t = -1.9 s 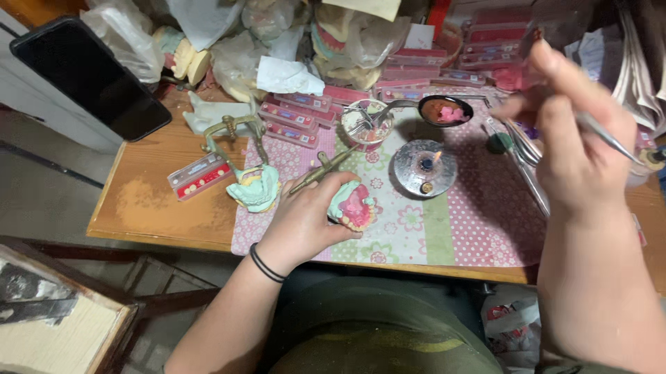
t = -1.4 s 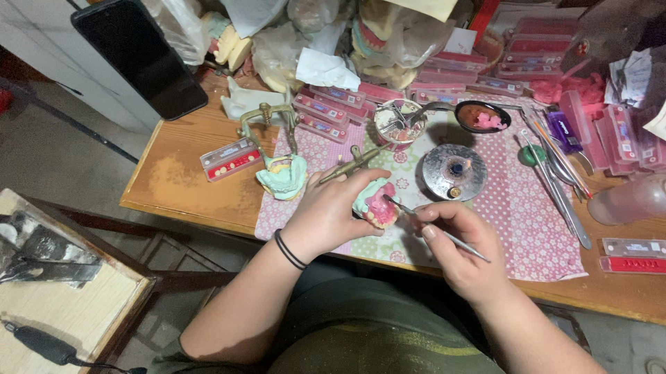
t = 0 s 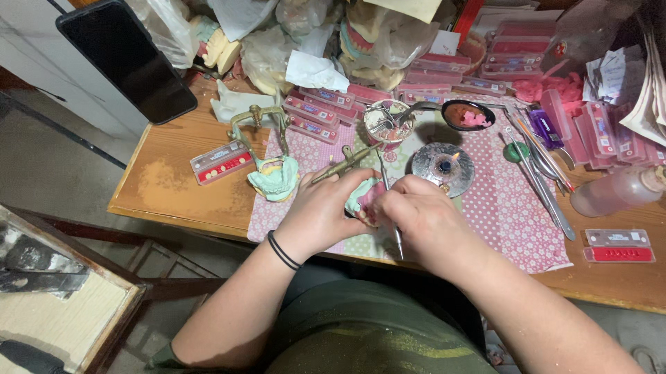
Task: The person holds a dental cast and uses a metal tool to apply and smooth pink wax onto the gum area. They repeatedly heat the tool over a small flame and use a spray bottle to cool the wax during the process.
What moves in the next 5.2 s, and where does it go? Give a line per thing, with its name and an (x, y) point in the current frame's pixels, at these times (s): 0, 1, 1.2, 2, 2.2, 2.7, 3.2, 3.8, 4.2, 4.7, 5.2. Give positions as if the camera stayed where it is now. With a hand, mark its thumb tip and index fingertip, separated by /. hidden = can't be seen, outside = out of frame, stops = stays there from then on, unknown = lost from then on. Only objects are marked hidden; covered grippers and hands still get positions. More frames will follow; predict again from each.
green dental cast with pink wax on brass articulator arm: (363, 201) (367, 204) (364, 203) (366, 203) (369, 203) (371, 203) (372, 202) (372, 203) (369, 202) (394, 202) (393, 171)
metal wax spatula: (390, 205) (409, 212) (387, 206) (400, 188) (520, 138) (529, 84) (535, 85) (544, 80) (570, 134) (524, 199) (530, 208)
left hand: (375, 228)/(373, 176) (375, 232)/(372, 179) (373, 230)/(370, 177) (370, 228)/(371, 178) (373, 233)/(374, 179) (373, 232)/(373, 177) (371, 232)/(374, 178) (372, 232)/(374, 178) (371, 231)/(374, 176) (401, 236)/(403, 172) (407, 202)/(399, 131)
right hand: (377, 215)/(387, 220) (384, 215)/(394, 217) (373, 214)/(385, 217) (390, 212)/(393, 212) (454, 157)/(493, 168) (507, 102)/(518, 89) (505, 91)/(525, 87) (504, 86)/(533, 83) (548, 144)/(532, 143) (511, 195)/(517, 189) (545, 201)/(541, 195)

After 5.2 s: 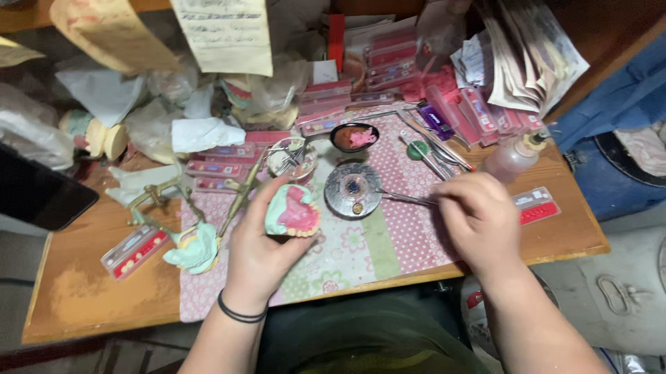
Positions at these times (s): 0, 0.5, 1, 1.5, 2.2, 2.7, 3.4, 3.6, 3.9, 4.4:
metal wax spatula: (432, 203) (409, 196) stops
translucent plastic bottle with nozzle: (512, 159) (507, 162) (358, 251) (352, 257) (358, 241) (349, 244) (339, 251) (337, 256) (338, 257) (349, 257)
left hand: (316, 236)/(285, 174) (312, 244)/(281, 189) (308, 241)/(289, 189) (304, 247)/(292, 188) (303, 245)/(290, 189) (307, 242)/(287, 192) (300, 238)/(282, 189) (300, 238)/(284, 189) (302, 237)/(285, 189) (299, 238)/(280, 190)
right hand: (441, 193)/(434, 191) (484, 173)/(519, 151) (348, 280)/(362, 230) (344, 284)/(355, 240) (349, 260)/(362, 225) (341, 265)/(352, 225) (334, 269)/(342, 228) (334, 272)/(343, 231) (334, 277)/(343, 232) (346, 277)/(353, 236)

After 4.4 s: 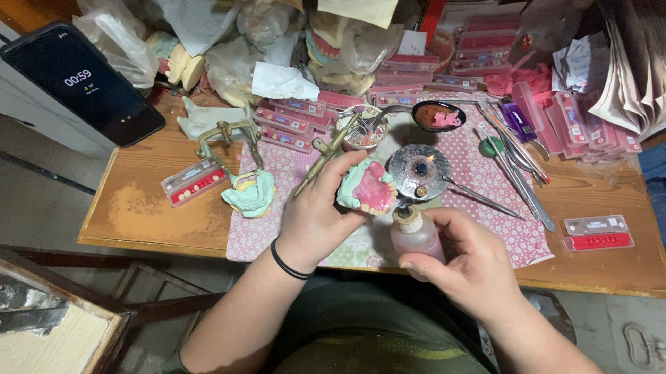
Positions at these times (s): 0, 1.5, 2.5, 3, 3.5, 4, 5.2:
green dental cast with pink wax on brass articulator arm: (367, 188) (369, 181) (378, 173) (379, 164) stops
translucent plastic bottle with nozzle: (417, 240) (620, 171) (613, 175) stops
left hand: (364, 210)/(360, 156) (383, 209)/(364, 149) (382, 200)/(377, 135) (378, 188)/(377, 129) (371, 188)/(373, 129) stops
right hand: (405, 259)/(419, 220) (607, 185)/(626, 158) (491, 189)/(509, 177) (454, 104)/(466, 77) (467, 90)/(461, 65) (454, 105)/(471, 73) (502, 214)/(499, 218)

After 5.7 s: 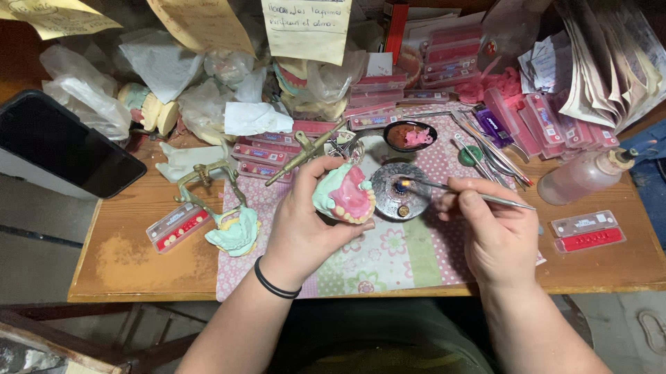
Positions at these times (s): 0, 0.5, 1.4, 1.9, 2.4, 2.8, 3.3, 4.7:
green dental cast with pink wax on brass articulator arm: (344, 195) (348, 197) (354, 199) (352, 200) (350, 200) (351, 199) (352, 201) (356, 202)
metal wax spatula: (468, 193) (498, 167) (482, 181) (441, 219) (481, 157) (475, 159) (441, 215) (478, 175)
left hand: (371, 228)/(338, 164) (353, 232)/(335, 170) (342, 220)/(343, 169) (347, 221)/(341, 169) (344, 220)/(338, 168) (350, 228)/(338, 170) (355, 231)/(341, 171) (357, 233)/(346, 172)
right hand: (465, 193)/(454, 184) (508, 161)/(487, 159) (496, 176)/(475, 174) (459, 228)/(444, 220) (503, 155)/(486, 150) (489, 152)/(473, 152) (465, 216)/(446, 213) (495, 168)/(469, 167)

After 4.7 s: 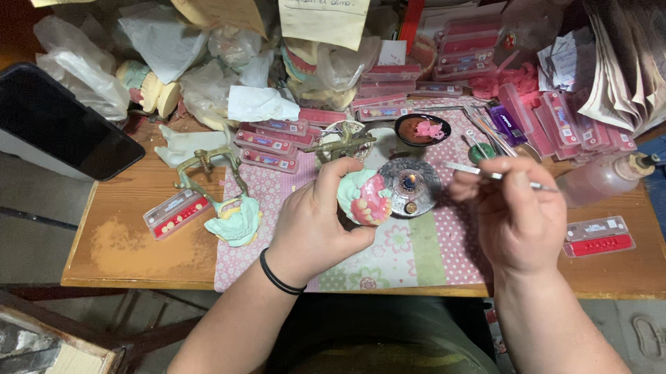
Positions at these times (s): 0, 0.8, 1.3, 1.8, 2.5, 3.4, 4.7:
metal wax spatula: (499, 177) (460, 217) (451, 232) (457, 233) (496, 163) (454, 237) (491, 164)
left hand: (364, 230)/(355, 166) (362, 230)/(354, 166) (375, 226)/(347, 169) (367, 227)/(346, 170) (372, 225)/(356, 158) (357, 219)/(354, 156) (352, 221)/(355, 149)
right hand: (514, 170)/(486, 167) (467, 223)/(446, 213) (473, 246)/(445, 233) (475, 249)/(450, 235) (518, 158)/(493, 153) (475, 248)/(447, 236) (508, 159)/(488, 155)

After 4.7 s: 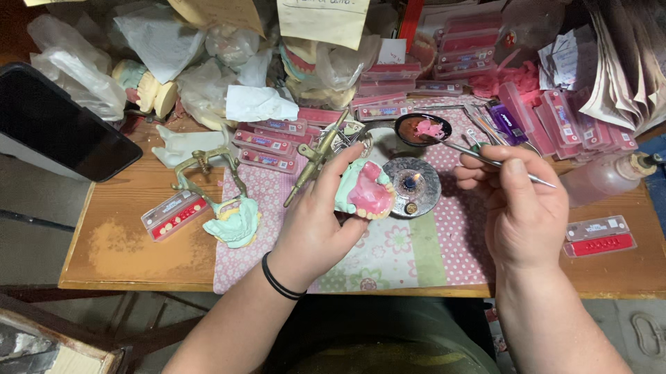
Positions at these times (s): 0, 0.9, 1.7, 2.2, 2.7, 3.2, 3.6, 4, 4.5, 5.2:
metal wax spatula: (493, 162) (439, 227) (496, 165) (492, 163) (446, 232) (449, 240) (472, 228) (497, 161) (475, 208) (447, 223)
left hand: (353, 221)/(356, 148) (356, 219)/(358, 153) (355, 216)/(344, 153) (360, 211)/(335, 154) (361, 214)/(334, 162) (358, 214)/(330, 163) (358, 213)/(328, 163) (358, 211)/(331, 164) stops
right hand: (511, 157)/(490, 153) (459, 245)/(435, 226) (522, 166)/(500, 160) (511, 158)/(489, 154) (469, 246)/(441, 234) (470, 259)/(444, 242) (488, 245)/(468, 228) (517, 154)/(493, 152) (491, 209)/(467, 202) (467, 233)/(439, 219)

